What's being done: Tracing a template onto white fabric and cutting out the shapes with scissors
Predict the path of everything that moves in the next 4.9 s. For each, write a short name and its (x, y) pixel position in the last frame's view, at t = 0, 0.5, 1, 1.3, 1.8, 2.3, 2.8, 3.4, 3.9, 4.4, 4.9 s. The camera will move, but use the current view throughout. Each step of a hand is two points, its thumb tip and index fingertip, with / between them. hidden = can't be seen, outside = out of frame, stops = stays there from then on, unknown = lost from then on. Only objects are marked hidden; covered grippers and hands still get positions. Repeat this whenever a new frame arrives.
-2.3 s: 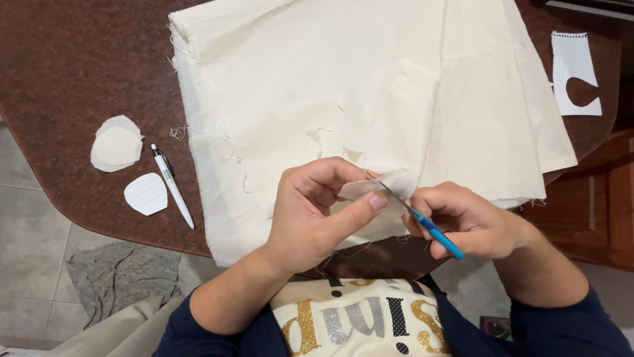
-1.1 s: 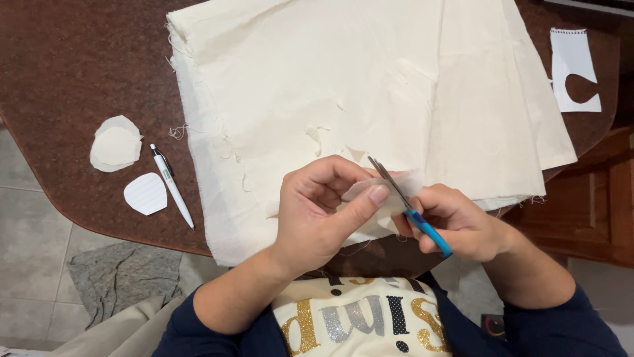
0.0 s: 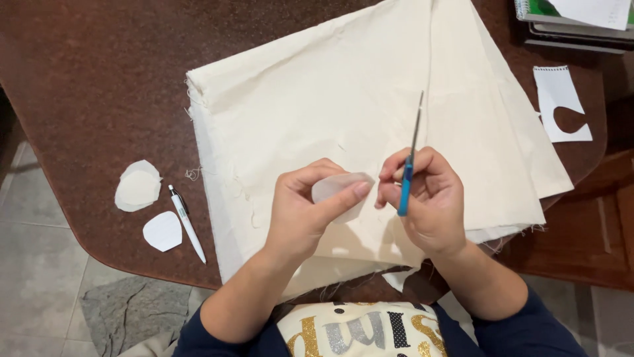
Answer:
blue-handled scissors: (409, 164) (419, 182) (362, 195) (357, 196) (355, 197) (354, 197) (352, 198) stops
petal-shaped white fabric piece: (341, 194) (350, 200) (308, 170) (314, 170) (308, 170) (306, 170) (303, 170) (296, 169) (289, 171) (303, 179) (299, 178)
left hand: (370, 190)/(359, 185) (372, 203)/(359, 201) (326, 168)/(326, 139) (331, 170)/(341, 165) (325, 168)/(333, 164) (323, 168)/(331, 162) (322, 167)/(330, 162) (315, 167)/(322, 157) (310, 165)/(317, 161) (324, 173)/(328, 176) (320, 171)/(321, 177)
right hand: (381, 186)/(401, 177) (376, 200)/(398, 182) (357, 223)/(349, 221) (353, 229)/(350, 218) (353, 227)/(358, 224) (350, 226)/(359, 226) (349, 228)/(361, 228) (345, 231)/(357, 227) (343, 234)/(359, 232) (351, 236)/(352, 226) (346, 234)/(360, 230)

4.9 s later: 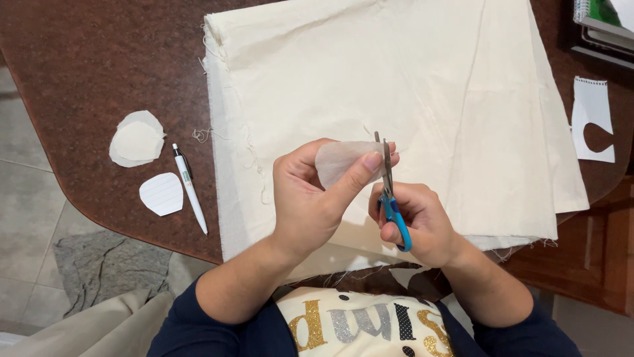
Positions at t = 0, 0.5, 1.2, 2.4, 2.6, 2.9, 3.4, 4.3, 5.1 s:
blue-handled scissors: (388, 195) (391, 198) (390, 196) (394, 194) (395, 193) (400, 194) (411, 198) (428, 193) (523, 162)
petal-shaped white fabric piece: (348, 163) (351, 165) (349, 166) (354, 168) (355, 167) (362, 171) (374, 176) (167, 100) (138, 133)
left hand: (376, 158)/(374, 165) (380, 164)/(380, 168) (380, 164)/(378, 171) (386, 168)/(379, 178) (386, 165)/(382, 175) (395, 171)/(393, 182) (404, 185)/(409, 182) (189, 105)/(183, 101) (177, 127)/(160, 115)
right hand: (385, 232)/(390, 226) (389, 237)/(388, 227) (387, 233)/(386, 226) (388, 229)/(390, 223) (387, 226)/(390, 225) (397, 230)/(394, 225) (430, 237)/(388, 233) (441, 229)/(401, 234) (523, 203)/(464, 202)

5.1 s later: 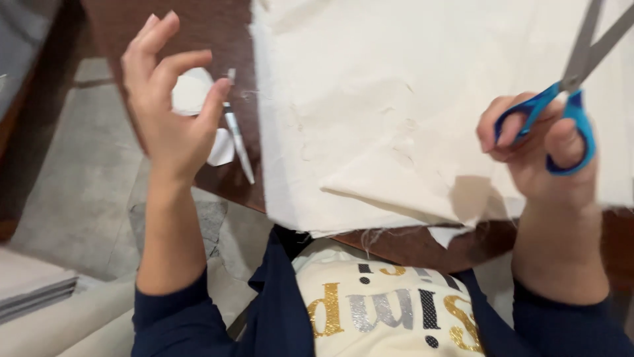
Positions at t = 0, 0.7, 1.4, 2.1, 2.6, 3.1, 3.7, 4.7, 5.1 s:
blue-handled scissors: (569, 87) (555, 137) (536, 141) (557, 141) (557, 141) (557, 141) (564, 149) (587, 126) (587, 126)
large white fabric sheet: (436, 99) (436, 99) (432, 115) (437, 114) (431, 105) (426, 104) (444, 106) stops
white pen with black top: (238, 142) (238, 142) (238, 142) (238, 142) (238, 142) (238, 142) (238, 142) (240, 136) (471, 185)
lined paper petal template: (220, 147) (220, 147) (220, 147) (220, 147) (220, 147) (220, 147) (220, 147) (214, 146) (241, 174)
left hand: (226, 75)/(211, 62) (377, 196)/(381, 134) (347, 208)/(334, 212) (309, 89)/(298, 66) (260, 99)/(255, 97) (238, 74)/(215, 60) (386, 177)/(387, 104) (225, 163)/(203, 136) (249, 180)/(254, 180)
right hand: (565, 129)/(503, 145) (534, 152)/(561, 169) (545, 165)/(557, 167) (443, 179)/(502, 139) (549, 173)/(550, 174) (527, 160)/(556, 116) (546, 161)/(558, 141) (234, 155)/(261, 146) (419, 174)/(395, 164)

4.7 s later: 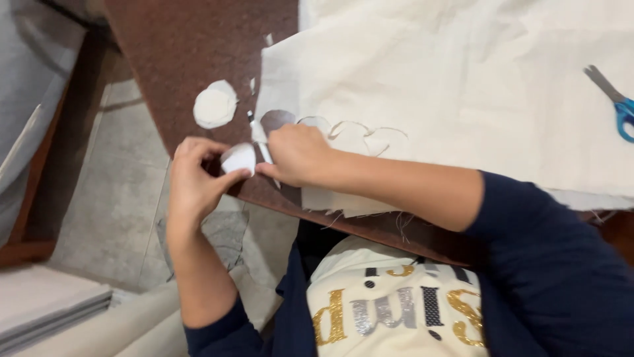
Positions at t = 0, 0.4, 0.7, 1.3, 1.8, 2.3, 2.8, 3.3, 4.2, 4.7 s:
large white fabric sheet: (451, 99) (451, 99) (451, 99) (493, 106) (481, 112) stops
white pen with black top: (263, 148) (523, 160) (580, 173) outside (561, 146) (574, 123) (519, 135) (515, 129) (523, 139) (549, 128)
lined paper petal template: (239, 160) (277, 181) (416, 184) (438, 188) (454, 165) (467, 146) (438, 165) (432, 164) stops
left hand: (251, 176)/(228, 151) (278, 191)/(283, 191) (392, 196)/(407, 188) (421, 188)/(436, 184) (449, 180)/(450, 184) (446, 179)/(437, 148) (406, 187)/(402, 175) (440, 207)/(439, 183) (441, 213)/(439, 185) (448, 216)/(440, 185)
right hand: (259, 167)/(283, 156) (449, 172)/(423, 164) (513, 181)/(501, 164) (532, 186)/(527, 182) (475, 181)/(482, 136) (472, 136)/(485, 115) (446, 157)/(453, 138) (448, 146)/(450, 126) (454, 172)/(454, 175) (469, 161)/(468, 166)

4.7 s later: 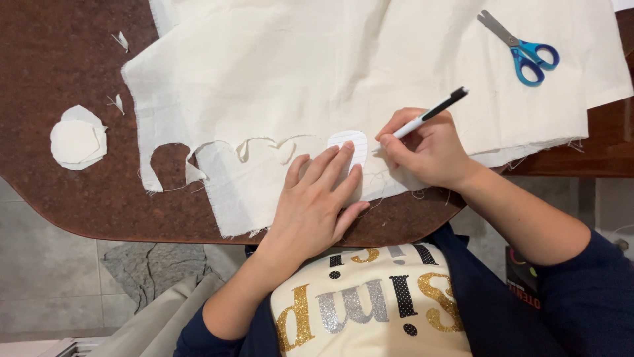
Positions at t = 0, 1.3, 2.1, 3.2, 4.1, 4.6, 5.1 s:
white pen with black top: (421, 119) (416, 116) (390, 106) (396, 107) (411, 118) (416, 135) (418, 134)
left hand: (370, 204)/(358, 170) (380, 206)/(360, 168) (389, 215)/(361, 168) (390, 213)/(360, 169) (389, 214)/(360, 170) (388, 216)/(360, 166) (390, 218)/(363, 154)
right hand: (381, 138)/(381, 144) (381, 134)/(378, 138) (354, 128)/(352, 123) (361, 124)/(360, 125) (370, 127)/(371, 128) (376, 135)/(374, 134) (375, 135)/(375, 134)

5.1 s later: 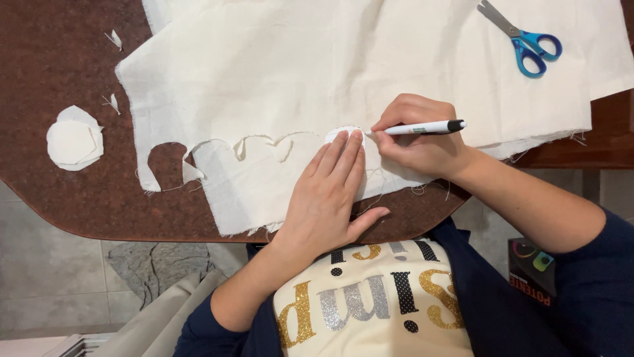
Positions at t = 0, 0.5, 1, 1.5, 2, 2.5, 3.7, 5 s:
white pen with black top: (417, 128) (374, 87) (348, 105) (355, 93) (364, 90) (347, 110) (357, 91) (383, 141)
left hand: (389, 214)/(362, 149) (410, 210)/(363, 150) (407, 211)/(361, 163) (409, 210)/(361, 159) (411, 210)/(361, 156) (418, 209)/(369, 156) (425, 206)/(365, 149) (321, 157)/(327, 134)
right hand: (373, 129)/(373, 129) (345, 119)/(341, 112) (326, 131)/(324, 128) (328, 119)/(327, 117) (335, 114)/(336, 114) (325, 138)/(326, 138) (327, 120)/(327, 118) (350, 159)/(350, 160)

